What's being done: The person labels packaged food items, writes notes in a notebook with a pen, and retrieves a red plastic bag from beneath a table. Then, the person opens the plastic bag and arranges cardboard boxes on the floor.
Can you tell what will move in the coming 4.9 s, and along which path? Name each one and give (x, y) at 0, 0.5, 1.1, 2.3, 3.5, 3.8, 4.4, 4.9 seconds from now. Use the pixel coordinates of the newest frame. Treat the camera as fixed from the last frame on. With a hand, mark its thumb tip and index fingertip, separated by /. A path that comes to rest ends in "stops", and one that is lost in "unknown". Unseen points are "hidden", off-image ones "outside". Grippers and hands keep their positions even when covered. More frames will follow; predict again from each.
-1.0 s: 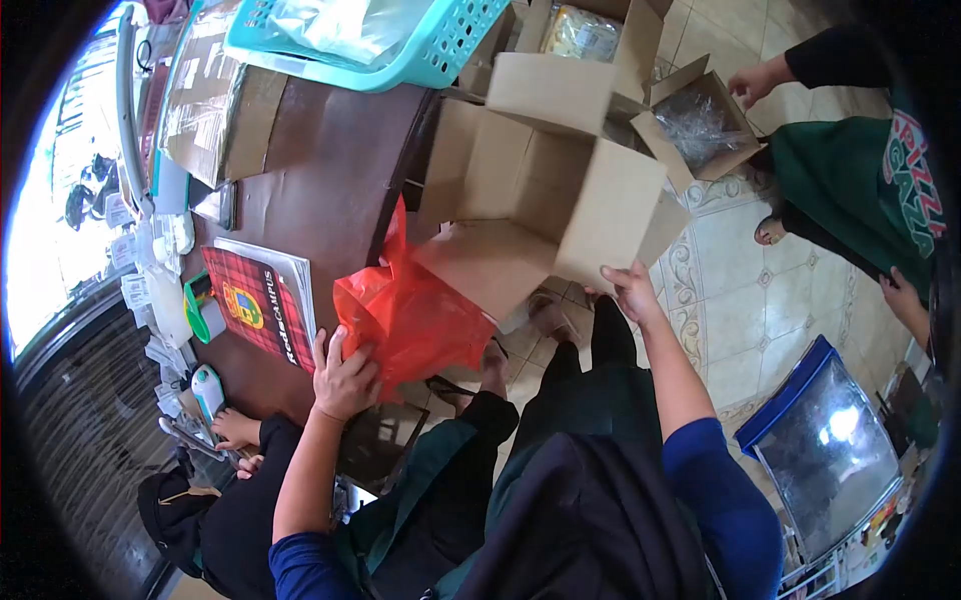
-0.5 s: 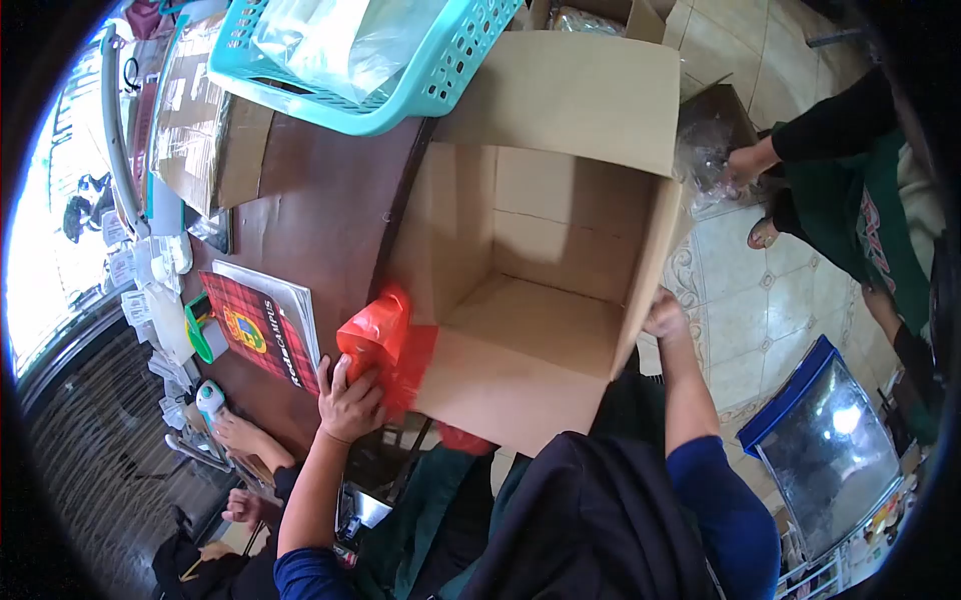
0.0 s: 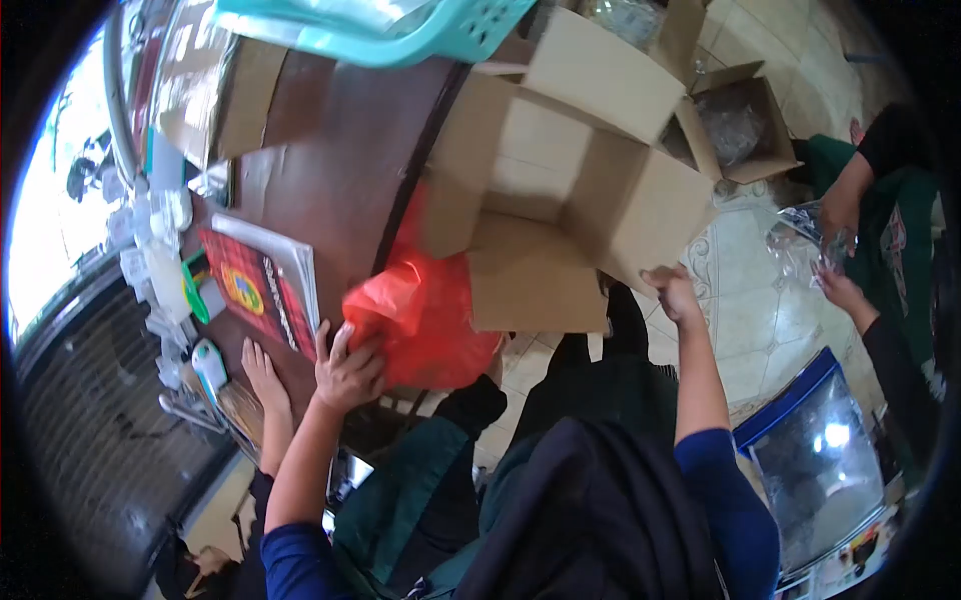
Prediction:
red plastic bag: (420, 315) (469, 402) (515, 460) (462, 442) (497, 410) (530, 411) (522, 398) (541, 394)
open empty cardboard box: (563, 195) (536, 332) (464, 381) (395, 369) (434, 322) (418, 321) stops
large open cardboard box: hidden hidden hidden (436, 262) (436, 262) (436, 262) (383, 250) (409, 266)
left hand: (382, 369)/(377, 360) (521, 445)/(512, 442) (541, 464)/(533, 449) (408, 407)/(400, 387) (461, 406)/(456, 389) (564, 435)/(562, 424) (255, 358)/(243, 338) (545, 416)/(541, 397)
right hand: (644, 278)/(656, 272) (700, 380)/(679, 334) (558, 363)/(550, 357) (535, 269)/(535, 266) (470, 309)/(467, 293) (536, 268)/(539, 266) (429, 252)/(438, 239) (681, 234)/(697, 245)

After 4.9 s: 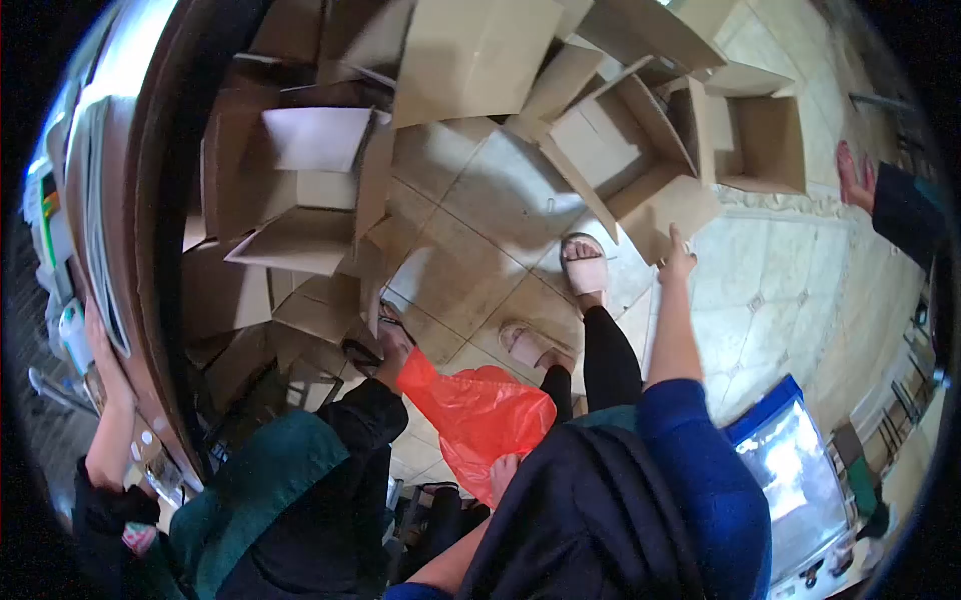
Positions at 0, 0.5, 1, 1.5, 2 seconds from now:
red plastic bag: (480, 420) (481, 431) (444, 447) (440, 446) (430, 425)
open brown cardboard box: (626, 157) (604, 341) (401, 330) (339, 371) (323, 336)
left hand: (485, 451)/(480, 424) (538, 479)/(533, 460) (449, 445)/(418, 426) (398, 445)/(376, 425) (395, 446)/(377, 437)
right hand: (674, 227)/(686, 245) (684, 406)/(693, 356) (482, 379)/(482, 361) (387, 411)/(375, 395) (354, 387)/(368, 390)

